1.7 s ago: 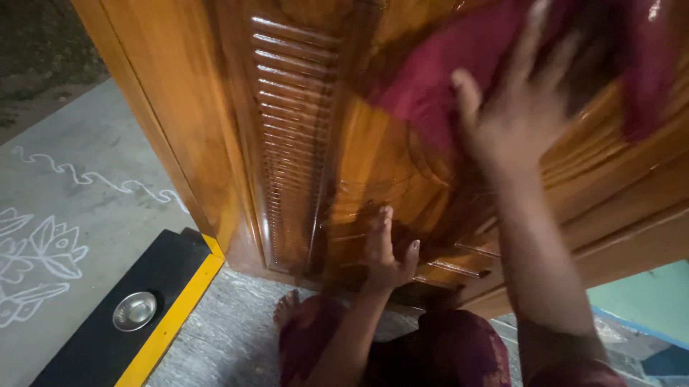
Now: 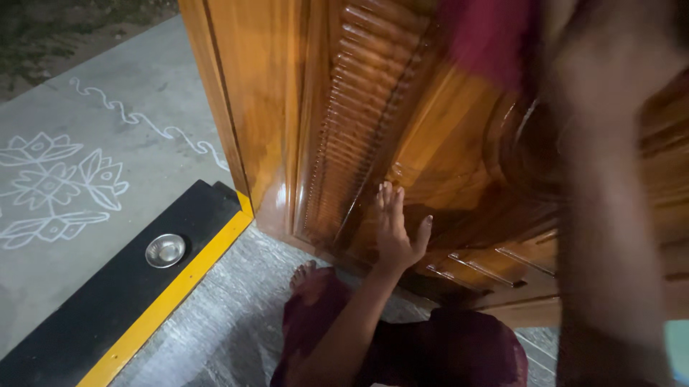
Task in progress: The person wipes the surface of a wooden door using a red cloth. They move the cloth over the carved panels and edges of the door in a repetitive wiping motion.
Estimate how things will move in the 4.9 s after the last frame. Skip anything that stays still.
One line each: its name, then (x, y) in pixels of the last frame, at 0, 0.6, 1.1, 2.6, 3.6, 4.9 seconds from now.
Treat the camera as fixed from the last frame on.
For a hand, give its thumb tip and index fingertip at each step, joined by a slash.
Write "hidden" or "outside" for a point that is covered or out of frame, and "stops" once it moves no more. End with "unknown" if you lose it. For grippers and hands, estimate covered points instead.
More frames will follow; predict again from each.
red cloth: hidden (432, 194) (496, 206) (506, 249) (534, 284) (483, 282)
left hand: (427, 216)/(398, 186) (402, 217)/(384, 196) (402, 211)/(392, 187) (476, 252)/(475, 238) (507, 273)/(511, 262) (465, 281)/(462, 264)

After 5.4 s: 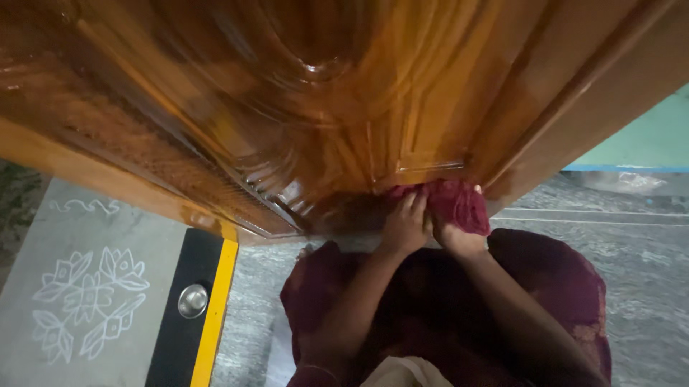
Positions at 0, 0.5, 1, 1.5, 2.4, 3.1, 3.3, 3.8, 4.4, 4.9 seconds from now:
red cloth: (447, 203) (422, 205) (373, 210) (381, 208) (376, 209) (440, 299) (451, 317) outside (415, 294) (452, 262)
left hand: (428, 216)/(423, 191) (403, 215)/(398, 200) (360, 219)/(348, 205) (360, 209)/(342, 205) (346, 221)/(330, 209) (422, 291)/(421, 263) (432, 320)/(443, 296) (467, 379)/(461, 332) (429, 355)/(359, 317) (371, 267)/(326, 220)
right hand: (433, 214)/(435, 192) (403, 216)/(407, 200) (366, 232)/(359, 215) (387, 229)/(379, 210) (406, 222)/(407, 209) (452, 289)/(471, 243) (492, 314)/(510, 281) (568, 363)/(560, 351) (454, 326)/(447, 312) (601, 249)/(577, 230)

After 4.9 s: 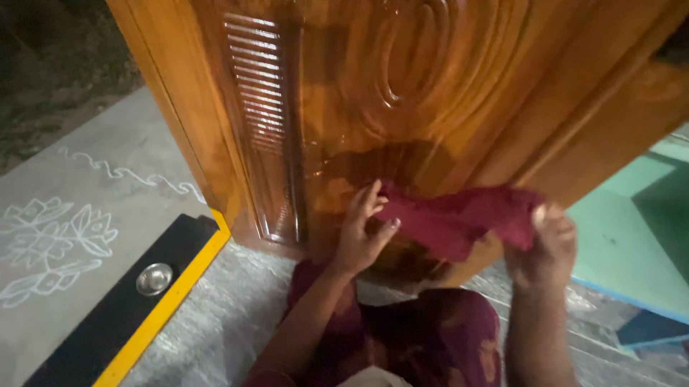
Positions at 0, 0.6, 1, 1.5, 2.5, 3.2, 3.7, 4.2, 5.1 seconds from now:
red cloth: (458, 218) (517, 61) (511, 90) (474, 139) (428, 80) (396, 157) (381, 127) (362, 89) (365, 166)
left hand: (397, 221)/(378, 179) (418, 191)/(392, 145) (406, 188)/(388, 145) (408, 190)/(406, 168) (365, 174)/(344, 146) (359, 191)/(351, 168) (362, 193)/(355, 169) (326, 179)/(308, 170) (337, 186)/(309, 172)
right hand: (545, 210)/(534, 205) outside (469, 43)/outside (416, 142)/(456, 109) outside (350, 165)/(352, 142) unknown

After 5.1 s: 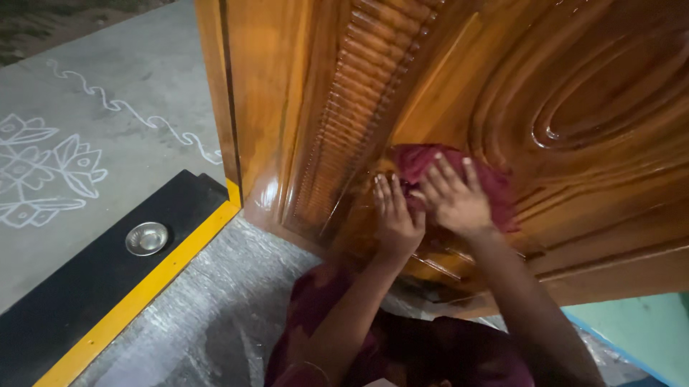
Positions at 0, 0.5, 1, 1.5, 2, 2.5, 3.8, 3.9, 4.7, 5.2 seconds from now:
red cloth: (452, 183) (509, 110) (407, 121) (332, 129) (400, 135) (398, 121) (424, 180) (399, 183) (331, 187) (418, 195)
left hand: (419, 201)/(390, 176) (414, 198)/(385, 178) (388, 191)/(355, 175) (345, 190)/(318, 176) (393, 198)/(367, 188) (376, 192)/(347, 178) (383, 202)/(378, 188) (364, 197)/(356, 185) (334, 194)/(324, 192) (430, 218)/(404, 197)
right hand: (418, 194)/(425, 175) (528, 73)/(559, 28) unknown

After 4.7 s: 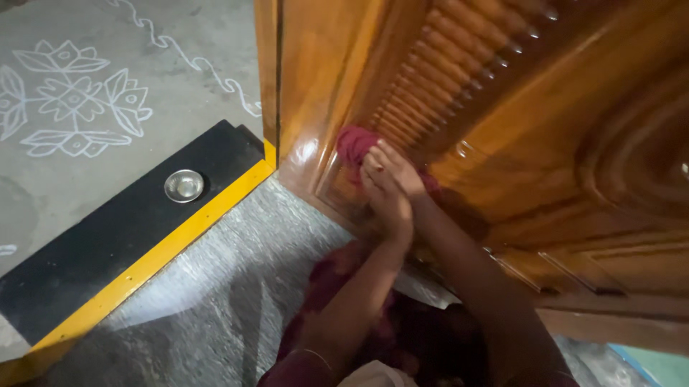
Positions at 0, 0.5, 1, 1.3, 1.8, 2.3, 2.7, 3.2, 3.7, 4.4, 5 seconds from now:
red cloth: (375, 159) (474, 180) (480, 156) (439, 155) (487, 190) (491, 215) (544, 224) outside (679, 217) (647, 199) outside
left hand: (378, 169)/(367, 164) (488, 214)/(460, 183) (482, 205)/(440, 169) (437, 178)/(398, 154) (477, 197)/(459, 165) (476, 195)/(472, 180) (529, 202)/(531, 190) outside outside outside outside
right hand: (375, 177)/(364, 164) (469, 207)/(469, 184) (452, 165)/(483, 136) (417, 164)/(437, 137) (475, 214)/(510, 197) (511, 244)/(535, 229) (576, 249)/(584, 249) (687, 300)/(688, 288) outside (653, 289)/(649, 277) outside

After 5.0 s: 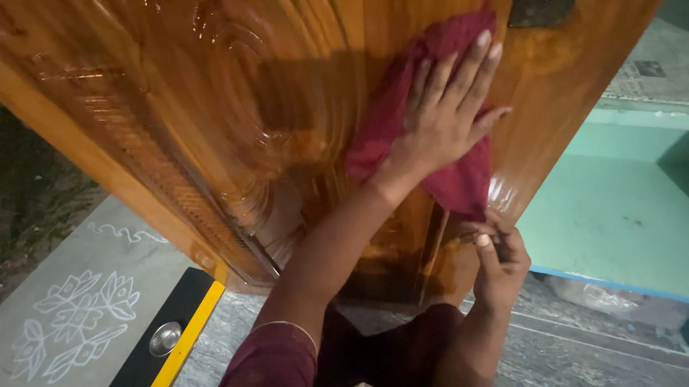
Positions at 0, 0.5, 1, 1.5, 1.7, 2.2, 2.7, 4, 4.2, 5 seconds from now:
red cloth: (431, 118) (406, 171) (408, 150) (493, 137) (499, 170) (434, 191) (391, 129) (351, 191) (341, 165) (347, 115)
left hand: (502, 107)/(494, 51) (436, 169)/(437, 136) (443, 145)/(434, 105) (543, 145)/(552, 106) (545, 179)/(566, 148) (451, 201)/(460, 178) (405, 107)/(375, 63) (358, 190)/(333, 156) (359, 161)/(330, 122) (359, 92)/(319, 37)
right hand: (479, 234)/(490, 211) (430, 214)/(439, 199) (430, 213)/(442, 196) (458, 212)/(476, 196) (461, 217)/(472, 202) (435, 224)/(440, 217) (409, 223)/(410, 210) (363, 215)/(378, 190) (357, 217)/(372, 183) (359, 229)/(364, 200)

